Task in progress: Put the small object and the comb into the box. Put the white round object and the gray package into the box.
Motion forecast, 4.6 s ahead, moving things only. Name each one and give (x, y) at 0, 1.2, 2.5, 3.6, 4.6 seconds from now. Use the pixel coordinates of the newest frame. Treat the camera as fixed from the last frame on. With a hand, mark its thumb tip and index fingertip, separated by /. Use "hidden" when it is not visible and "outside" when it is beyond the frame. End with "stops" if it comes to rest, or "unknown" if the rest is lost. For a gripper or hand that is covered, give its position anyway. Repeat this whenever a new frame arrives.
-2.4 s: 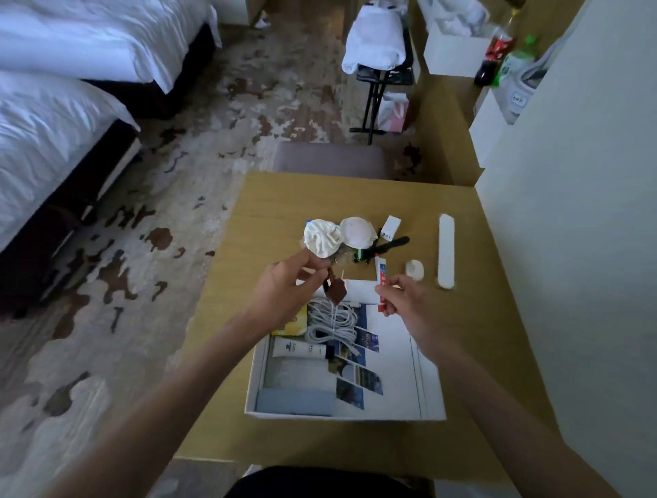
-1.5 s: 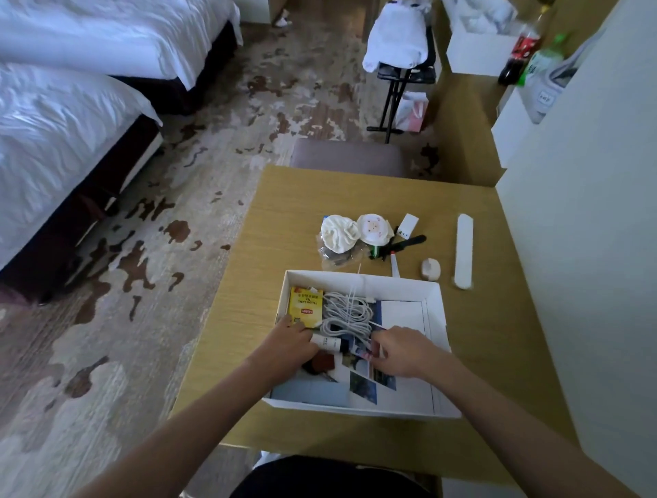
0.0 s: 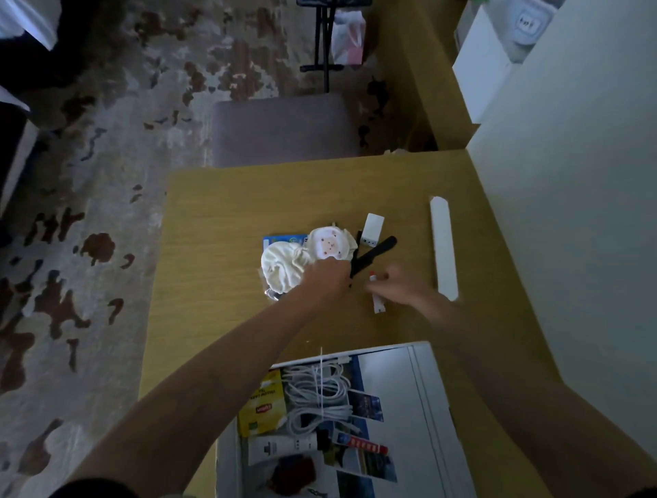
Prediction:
thin black pen: (356, 252) (322, 379) outside (314, 496) (314, 496)
white marker with red cap: (377, 294) (380, 405) hidden (353, 433) (353, 433)
round white puff with cartoon face: (331, 244) (331, 244) (331, 244) (331, 244) (368, 276)
left hand: (344, 274)/(340, 277) (287, 437)/(279, 434) outside (304, 281)/(294, 254) (286, 279)/(287, 269)
right hand: (366, 284)/(378, 295) (374, 408)/(381, 411) (334, 494)/(323, 488) (348, 278)/(353, 278) (381, 275)/(378, 274)

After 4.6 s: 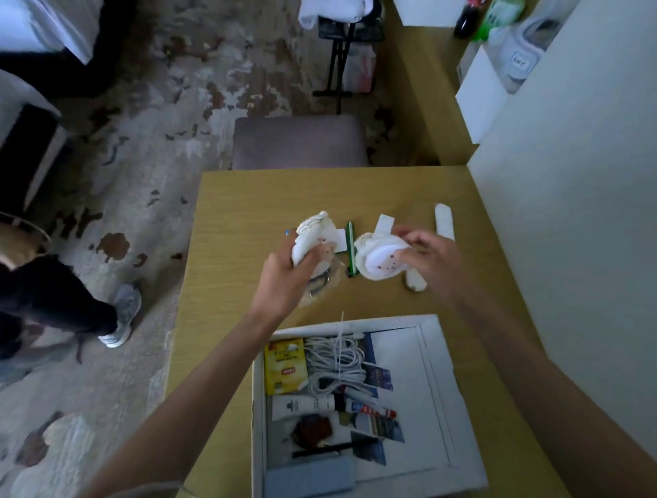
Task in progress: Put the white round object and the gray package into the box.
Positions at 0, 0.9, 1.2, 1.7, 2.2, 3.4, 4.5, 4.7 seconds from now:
cream fabric scrunchie: (314, 241) (348, 365) (363, 367) (386, 338) (387, 338) (379, 344) stops
round white puff with cartoon face: (384, 257) (383, 361) (398, 359) (401, 360) (393, 358) (399, 356) stops
gray adapter in clear plastic bag: (322, 279) (322, 279) (322, 279) (322, 279) (322, 279) (319, 264) (314, 251) (326, 315)
white rounded earbud case: (415, 280) (415, 280) (415, 280) (415, 280) (415, 280) (411, 274) (392, 311) (395, 354)
left hand: (324, 245)/(324, 238) (356, 365)/(346, 345) (376, 370)/(360, 353) (384, 350)/(380, 327) (376, 380)/(389, 343) (321, 284)/(309, 258) (327, 274)/(295, 234) (341, 342)/(311, 287)
right hand: (396, 253)/(394, 252) (393, 381)/(378, 359) (401, 361)/(394, 335) (412, 343)/(413, 319) (403, 375)/(393, 347) (406, 280)/(405, 268) (385, 330)/(378, 297) (391, 373)/(380, 345)

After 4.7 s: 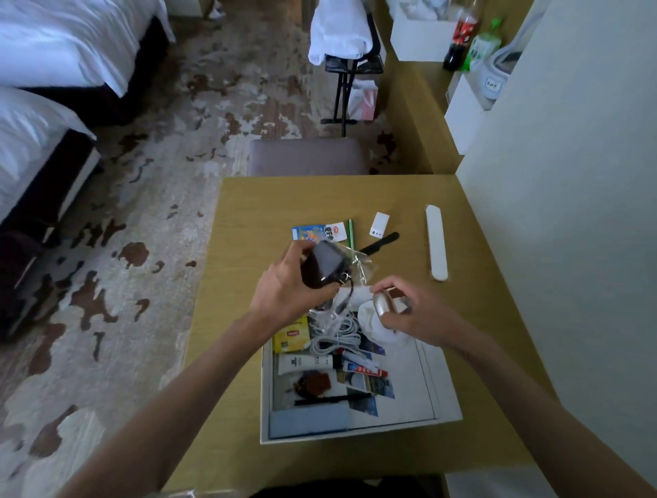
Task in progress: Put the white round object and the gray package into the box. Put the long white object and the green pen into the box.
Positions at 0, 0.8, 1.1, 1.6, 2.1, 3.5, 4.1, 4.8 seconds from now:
gray adapter in clear plastic bag: (325, 262) (315, 339) (363, 351) (408, 377) (397, 377) stops
white rounded earbud case: (383, 304) (351, 382) stops
long flat white packet: (436, 242) (436, 242) (436, 242) (436, 242) (439, 241) (442, 236) (358, 314) (349, 410)
green pen: (351, 236) (351, 236) (351, 236) (351, 236) (351, 236) (356, 235) (325, 243) (300, 310)
left hand: (337, 286)/(314, 246) (320, 366)/(307, 318) (366, 377)/(362, 326) (409, 397)/(409, 360) (402, 267)/(412, 265) (351, 257)/(343, 259) (306, 272)/(298, 270) (266, 327)/(263, 321)
right hand: (378, 317)/(369, 293) (359, 388)/(350, 368) (402, 330)/(391, 320) (449, 341)/(438, 329) (446, 281)/(445, 276) (466, 275)/(473, 273) (417, 343)/(407, 329) (388, 405)/(378, 401)

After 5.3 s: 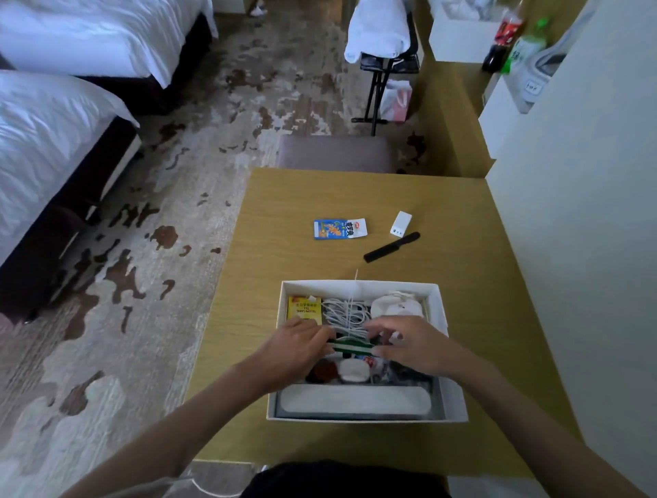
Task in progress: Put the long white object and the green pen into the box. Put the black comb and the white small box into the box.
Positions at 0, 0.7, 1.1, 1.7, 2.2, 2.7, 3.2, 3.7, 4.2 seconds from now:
long flat white packet: (355, 400) (355, 400) (355, 400) (355, 400) (355, 400) (355, 400) (355, 400) (355, 383) (352, 367)
green pen: (351, 347) (339, 355) stops
black comb: (392, 246) (392, 246) (389, 249) (385, 251) (387, 250) (371, 239) (374, 353) (372, 350) (367, 327)
small white charger block: (400, 224) (400, 224) (400, 224) (405, 236) (459, 258) (443, 280) (432, 339) (438, 362) (395, 400)
left hand: (332, 350)/(331, 340) (317, 297)/(319, 295) (341, 242)/(344, 242) (360, 243)/(362, 244) (376, 254)/(371, 248) (359, 253)/(362, 253) (369, 367)/(367, 367) (360, 368)/(354, 370) (350, 353)/(351, 352)
right hand: (371, 350)/(359, 325) (380, 300)/(372, 302) (407, 232)/(397, 224) (420, 241)/(412, 227) (450, 267)/(464, 260) (434, 293)/(436, 281) (429, 357)/(427, 340) (437, 383)/(430, 360) (399, 410)/(407, 401)

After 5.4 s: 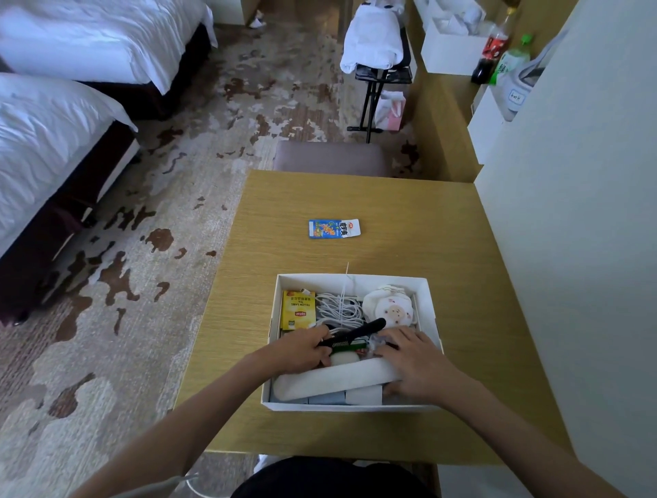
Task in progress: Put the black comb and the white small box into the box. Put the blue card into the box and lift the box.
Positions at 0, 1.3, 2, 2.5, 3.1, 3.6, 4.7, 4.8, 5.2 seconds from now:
long flat white packet: (337, 378) (336, 384) (346, 389) stops
black comb: (349, 334) (336, 369) stops
blue and white card-like packet: (334, 228) (334, 228) (334, 228) (333, 228) (337, 252) (361, 240) (336, 342) stops
left hand: (331, 349)/(329, 347) (304, 350)/(309, 355) (298, 277)/(305, 274) (301, 274)/(300, 274) (294, 281)/(301, 278) (299, 275)/(301, 277) (273, 326)/(276, 307) (273, 327)/(273, 309) (273, 333)/(262, 335)
right hand: (379, 388)/(371, 347) (363, 385)/(354, 369) (368, 295)/(361, 289) (347, 235)/(345, 227) (337, 249)/(346, 245) (367, 228)/(368, 227) (419, 337)/(432, 313) (426, 345)/(428, 327) (431, 349)/(431, 360)

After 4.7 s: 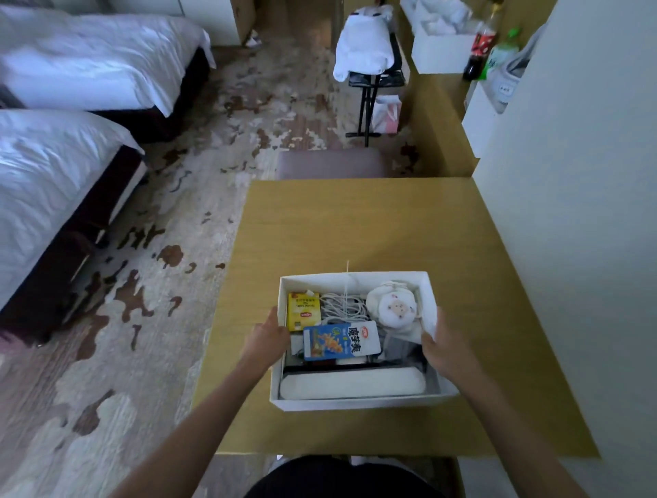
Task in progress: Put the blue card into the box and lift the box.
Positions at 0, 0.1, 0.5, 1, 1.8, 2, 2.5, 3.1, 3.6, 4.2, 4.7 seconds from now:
white cardboard box: (361, 341) (361, 341) (361, 341) (361, 341) (361, 341) (361, 341) (361, 341) (361, 341) (361, 341) (361, 341) outside
cream fabric scrunchie: (381, 298) (381, 298) (381, 298) (381, 298) (381, 298) (381, 298) (381, 298) (381, 298) (381, 298) (381, 298) outside
round white puff with cartoon face: (397, 307) (397, 307) (397, 307) (397, 307) (397, 307) (397, 307) (397, 307) (397, 307) (397, 307) (397, 307) outside
gray adapter in clear plastic bag: (400, 349) (400, 349) (400, 349) (400, 349) (400, 349) (400, 349) (400, 349) (400, 349) (400, 349) (400, 349) outside
white rounded earbud case: (351, 360) (351, 360) (351, 360) (351, 360) (351, 360) (351, 360) (351, 360) (351, 360) (351, 360) (351, 360) outside
long flat white packet: (353, 383) (353, 383) (353, 383) (353, 383) (353, 383) (353, 383) (353, 383) (353, 383) (353, 383) (353, 383) outside
black comb: (344, 368) (344, 368) (344, 368) (344, 368) (344, 368) (344, 368) (344, 368) (344, 368) (344, 368) (344, 368) outside
blue and white card-like packet: (342, 340) (342, 340) (342, 340) (342, 340) (342, 340) (342, 340) (342, 340) (342, 340) (342, 340) (342, 340) outside
left hand: (280, 328)/(281, 310) (279, 329)/(279, 311) (280, 333)/(269, 337) (212, 358)/(210, 362) outside outside outside outside unknown
right hand: (423, 329)/(435, 305) (431, 337)/(432, 320) (436, 340)/(436, 351) (382, 317)/(385, 327) outside outside outside outside unknown

